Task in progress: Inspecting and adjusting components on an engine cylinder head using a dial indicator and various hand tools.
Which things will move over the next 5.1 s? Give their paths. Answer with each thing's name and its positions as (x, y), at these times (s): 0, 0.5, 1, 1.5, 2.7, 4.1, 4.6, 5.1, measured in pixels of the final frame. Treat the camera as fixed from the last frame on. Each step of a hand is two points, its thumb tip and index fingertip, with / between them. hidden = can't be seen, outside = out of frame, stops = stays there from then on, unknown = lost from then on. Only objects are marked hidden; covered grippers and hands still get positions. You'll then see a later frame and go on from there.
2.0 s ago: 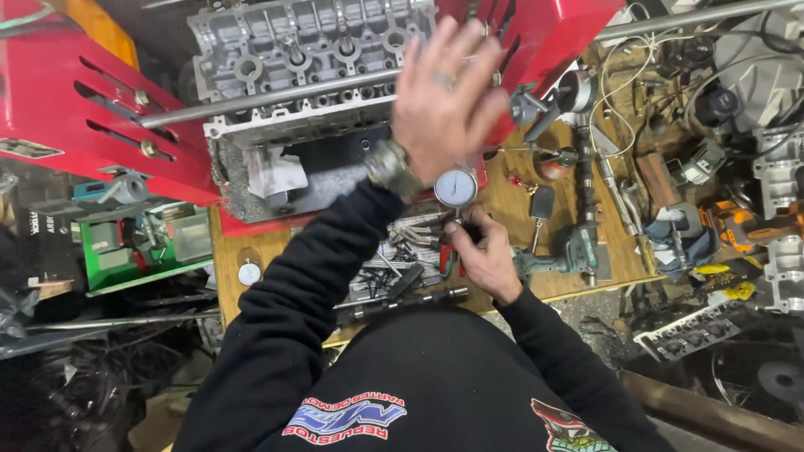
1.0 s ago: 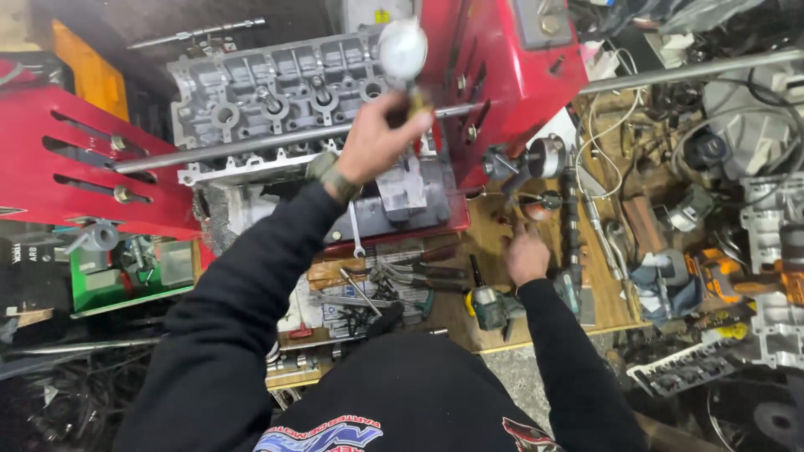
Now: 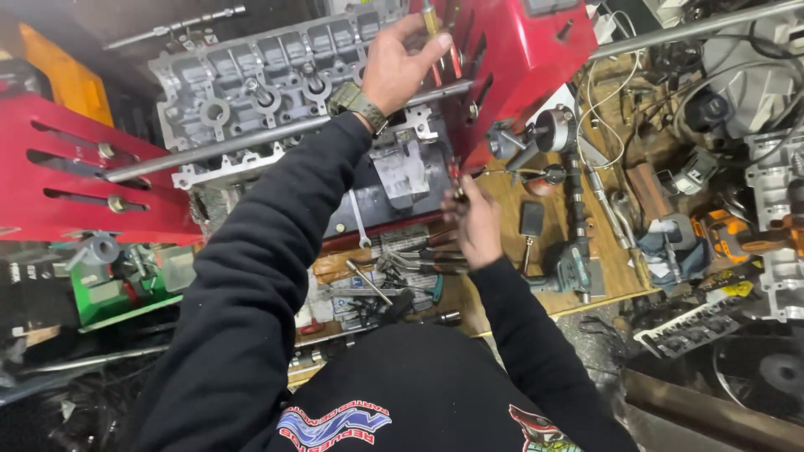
dial gauge with brass stem and red bracket: (432, 23) (433, 21) (429, 94) (418, 131) (436, 129) (432, 23) (436, 26) (437, 32)
small red clamp with brass screw: (457, 186) (443, 133) (441, 194) (419, 218) (431, 219) (441, 118) stops
left hand: (443, 45)/(440, 28) (443, 39)/(436, 25) (425, 104)/(441, 96) (415, 134)/(435, 135) (435, 143)/(448, 144) (444, 42)/(426, 25) (446, 51)/(430, 25) (446, 55)/(433, 30)
right hand: (471, 181)/(461, 183) (456, 121)/(445, 120) (453, 190)/(439, 194) (426, 214)/(420, 214) (440, 215)/(422, 223) (452, 113)/(446, 106) stops

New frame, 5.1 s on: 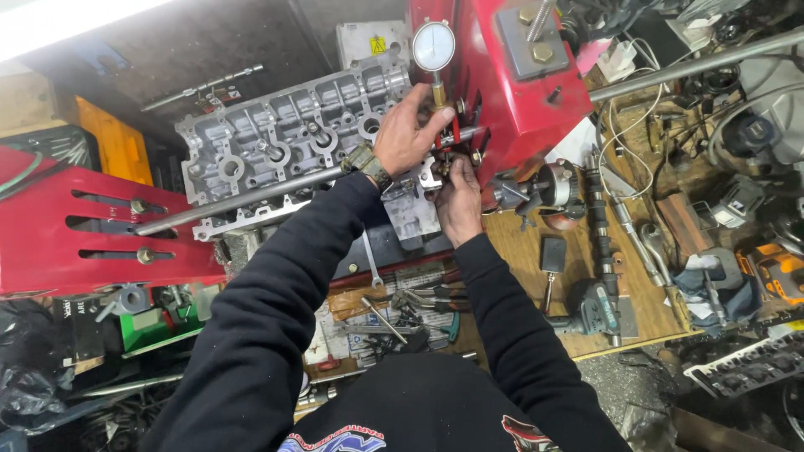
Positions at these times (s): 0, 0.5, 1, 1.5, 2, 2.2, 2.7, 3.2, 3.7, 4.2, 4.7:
left hand: (449, 114)/(437, 90) (452, 118)/(442, 105) (444, 111)/(435, 106) (443, 110)/(432, 114) (440, 112)/(430, 112) stops
right hand: (461, 159)/(449, 155) (461, 156)/(449, 159) (462, 158)/(450, 161) (454, 168)/(448, 168) (456, 167)/(447, 170) (457, 168)/(444, 172) (448, 173)/(446, 171) (446, 170)/(444, 168) (449, 169)/(444, 170) (460, 166)/(437, 170) (453, 167)/(442, 174)

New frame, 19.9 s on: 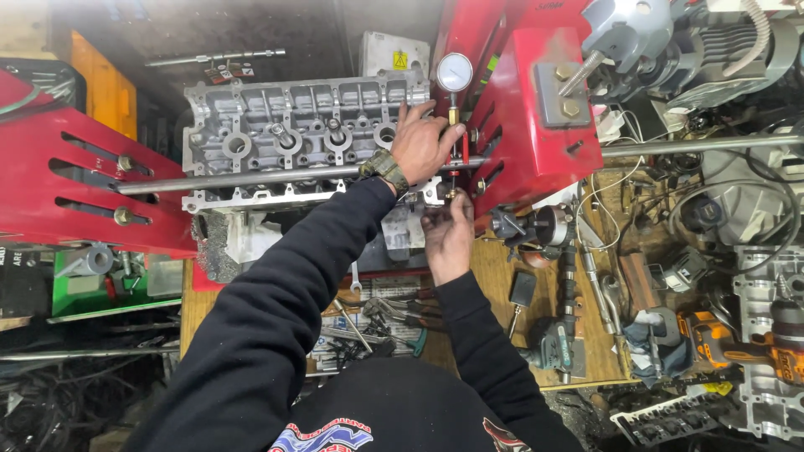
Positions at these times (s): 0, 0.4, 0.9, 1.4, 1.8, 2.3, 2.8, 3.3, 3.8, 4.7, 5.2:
left hand: (462, 128)/(447, 129) (462, 126)/(446, 129) (461, 129)/(449, 126) (467, 140)/(455, 121) stops

